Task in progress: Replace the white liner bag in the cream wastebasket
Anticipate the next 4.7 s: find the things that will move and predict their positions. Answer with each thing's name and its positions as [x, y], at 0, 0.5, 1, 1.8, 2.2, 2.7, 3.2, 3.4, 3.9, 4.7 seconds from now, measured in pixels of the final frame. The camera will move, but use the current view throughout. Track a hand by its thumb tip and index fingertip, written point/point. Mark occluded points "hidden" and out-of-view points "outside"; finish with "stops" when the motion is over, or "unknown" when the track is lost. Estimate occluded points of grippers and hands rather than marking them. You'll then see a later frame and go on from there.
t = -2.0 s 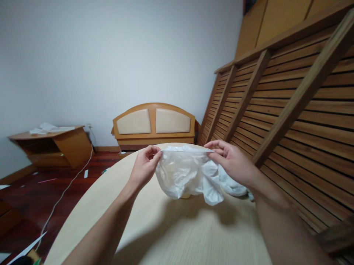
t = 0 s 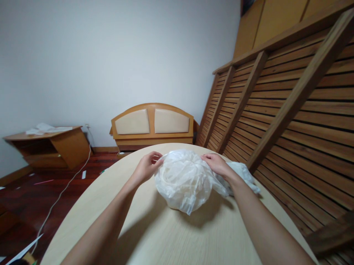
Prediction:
white plastic liner bag: [185, 180] [184, 182] [185, 182] [182, 185] [182, 187] [181, 185] [183, 187] [183, 188] [185, 189] [183, 193]
left hand: [166, 160]/[163, 160] [160, 175]/[159, 173] [166, 164]/[160, 150] [153, 199]/[157, 202] [153, 202]/[159, 203] [152, 198]/[151, 199] [153, 182]/[153, 176] [154, 181]/[154, 176] [152, 192]/[156, 193] [173, 201]/[158, 174]
right hand: [198, 158]/[199, 163] [194, 161]/[196, 161] [204, 149]/[203, 151] [190, 219]/[183, 218] [190, 218]/[182, 215] [212, 191]/[210, 189] [219, 176]/[216, 181] [217, 177]/[215, 177] [214, 184]/[212, 185] [189, 202]/[191, 178]

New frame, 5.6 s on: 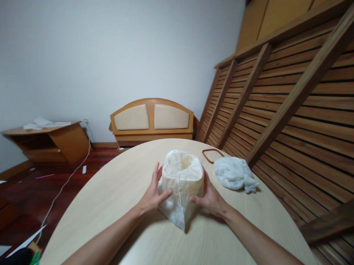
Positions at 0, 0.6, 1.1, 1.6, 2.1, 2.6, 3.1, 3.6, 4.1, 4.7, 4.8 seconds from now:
white plastic liner bag: [182, 185] [181, 185] [181, 185] [175, 184] [175, 180] [172, 188] [172, 190] [171, 189] [176, 193] [179, 190] [179, 190]
cream wastebasket: [183, 183] [181, 183] [181, 184] [177, 186] [177, 183] [171, 191] [171, 192] [171, 193] [176, 195] [178, 193] [178, 193]
left hand: [171, 189]/[159, 162] [173, 194]/[159, 166] [166, 189]/[172, 180] [166, 207]/[175, 204] [166, 208]/[173, 199] [157, 192]/[156, 174] [154, 193]/[158, 181] [155, 196]/[161, 187] [161, 203]/[170, 191] [168, 204]/[167, 184] [166, 199]/[165, 185]
right hand: [188, 199]/[196, 165] [186, 202]/[192, 169] [197, 186]/[193, 180] [199, 194]/[195, 192] [188, 202]/[182, 201] [174, 219]/[174, 219] [174, 219]/[174, 219] [177, 222]/[170, 218] [187, 198]/[180, 196] [197, 189]/[192, 189] [196, 189]/[192, 189]

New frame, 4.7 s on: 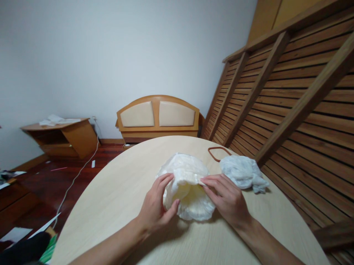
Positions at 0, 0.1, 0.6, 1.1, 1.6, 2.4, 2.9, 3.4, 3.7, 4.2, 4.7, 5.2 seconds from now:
cream wastebasket: [185, 188] [186, 188] [190, 187] [189, 188] [189, 188] [191, 187] [191, 188] [192, 187] [193, 187] [190, 189] stops
left hand: [174, 199]/[174, 178] [173, 193]/[172, 179] [169, 186]/[173, 185] [176, 194]/[180, 192] [176, 194]/[181, 191] [175, 194]/[180, 192] [178, 196]/[182, 194] [177, 198]/[187, 188] [180, 200]/[186, 184] [176, 199]/[184, 183] [181, 200]/[185, 182] [173, 193]/[182, 187]
right hand: [206, 184]/[201, 184] [204, 185]/[200, 184] [208, 181]/[203, 174] [198, 193]/[190, 186] [205, 186]/[198, 177] [210, 183]/[204, 178] [208, 187]/[196, 180] [211, 184]/[200, 175] [213, 183]/[201, 172] [204, 191]/[193, 181] [200, 192]/[189, 186] [205, 190]/[199, 188]

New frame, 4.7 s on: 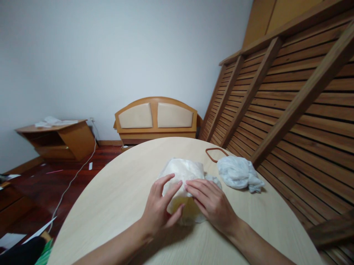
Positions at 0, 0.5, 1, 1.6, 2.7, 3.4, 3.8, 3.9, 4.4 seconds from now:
white plastic liner bag: [185, 187] [185, 190] [185, 190] [184, 190] [184, 187] [183, 184] [185, 182] [185, 182] [176, 177]
cream wastebasket: [185, 191] [185, 193] [185, 192] [184, 192] [183, 185] [182, 180] [185, 180] [185, 180] [177, 175]
left hand: [178, 201]/[181, 183] [170, 195]/[178, 188] [169, 194]/[176, 192] [173, 193]/[178, 192] [173, 166]/[177, 163] [179, 158]/[181, 156] [175, 161]/[178, 159] [175, 161]/[178, 160] [165, 154]/[166, 155]
right hand: [195, 193]/[185, 187] [201, 191]/[194, 190] [199, 192]/[193, 191] [197, 195]/[187, 189] [194, 165]/[185, 163] [186, 159]/[181, 151] [190, 159]/[185, 158] [189, 159]/[184, 153] [176, 183]/[177, 174]

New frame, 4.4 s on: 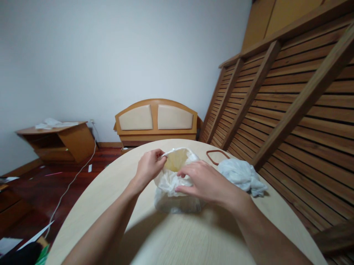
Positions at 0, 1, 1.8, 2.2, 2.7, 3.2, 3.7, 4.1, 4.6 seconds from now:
white plastic liner bag: [176, 181] [175, 183] [178, 185] [183, 188] [187, 186] [186, 188] [191, 185] [184, 195] [184, 194]
cream wastebasket: [177, 180] [178, 181] [180, 182] [183, 184] [186, 185] [186, 186] [187, 184] [181, 191] [182, 190]
left hand: [165, 157]/[165, 158] [165, 157]/[164, 161] [173, 156]/[174, 155] [187, 181]/[183, 176] [185, 191]/[183, 191] [189, 185]/[188, 183] [196, 192]/[192, 186] [181, 164]/[183, 155] [172, 163]/[176, 161]
right hand: [176, 188]/[178, 179] [177, 192]/[180, 190] [183, 187]/[181, 190] [183, 195]/[183, 181] [202, 186]/[195, 181] [195, 181]/[195, 183] [202, 167]/[201, 166] [193, 165]/[189, 162] [196, 164]/[191, 163]

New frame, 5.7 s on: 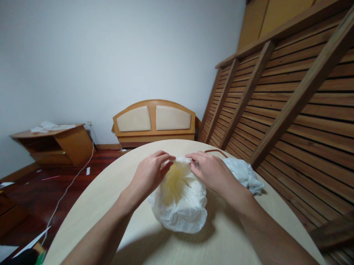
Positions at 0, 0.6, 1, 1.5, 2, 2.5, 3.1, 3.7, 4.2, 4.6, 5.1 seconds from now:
white plastic liner bag: [179, 195] [181, 196] [181, 195] [182, 194] [183, 191] [183, 193] [175, 188] [182, 182] [182, 184] [180, 179] [180, 177]
cream wastebasket: [177, 191] [179, 191] [179, 191] [180, 190] [181, 188] [181, 190] [175, 185] [179, 184] [179, 183] [177, 180] [177, 180]
left hand: [172, 163]/[176, 161] [177, 164]/[179, 162] [172, 165]/[172, 164] [175, 164]/[176, 158] [171, 162]/[174, 161] [175, 168]/[177, 162] [170, 163]/[172, 162] [176, 166]/[177, 164] [170, 161]/[172, 159] [166, 158]/[166, 156] [166, 158]/[165, 154]
right hand: [192, 163]/[185, 159] [182, 165]/[178, 162] [184, 163]/[180, 160] [180, 165]/[175, 161] [191, 160]/[185, 157] [188, 162]/[179, 159] [176, 187]/[179, 192] [181, 192]/[179, 194] [169, 176]/[173, 182] [176, 191]/[173, 189] [172, 182]/[174, 186]

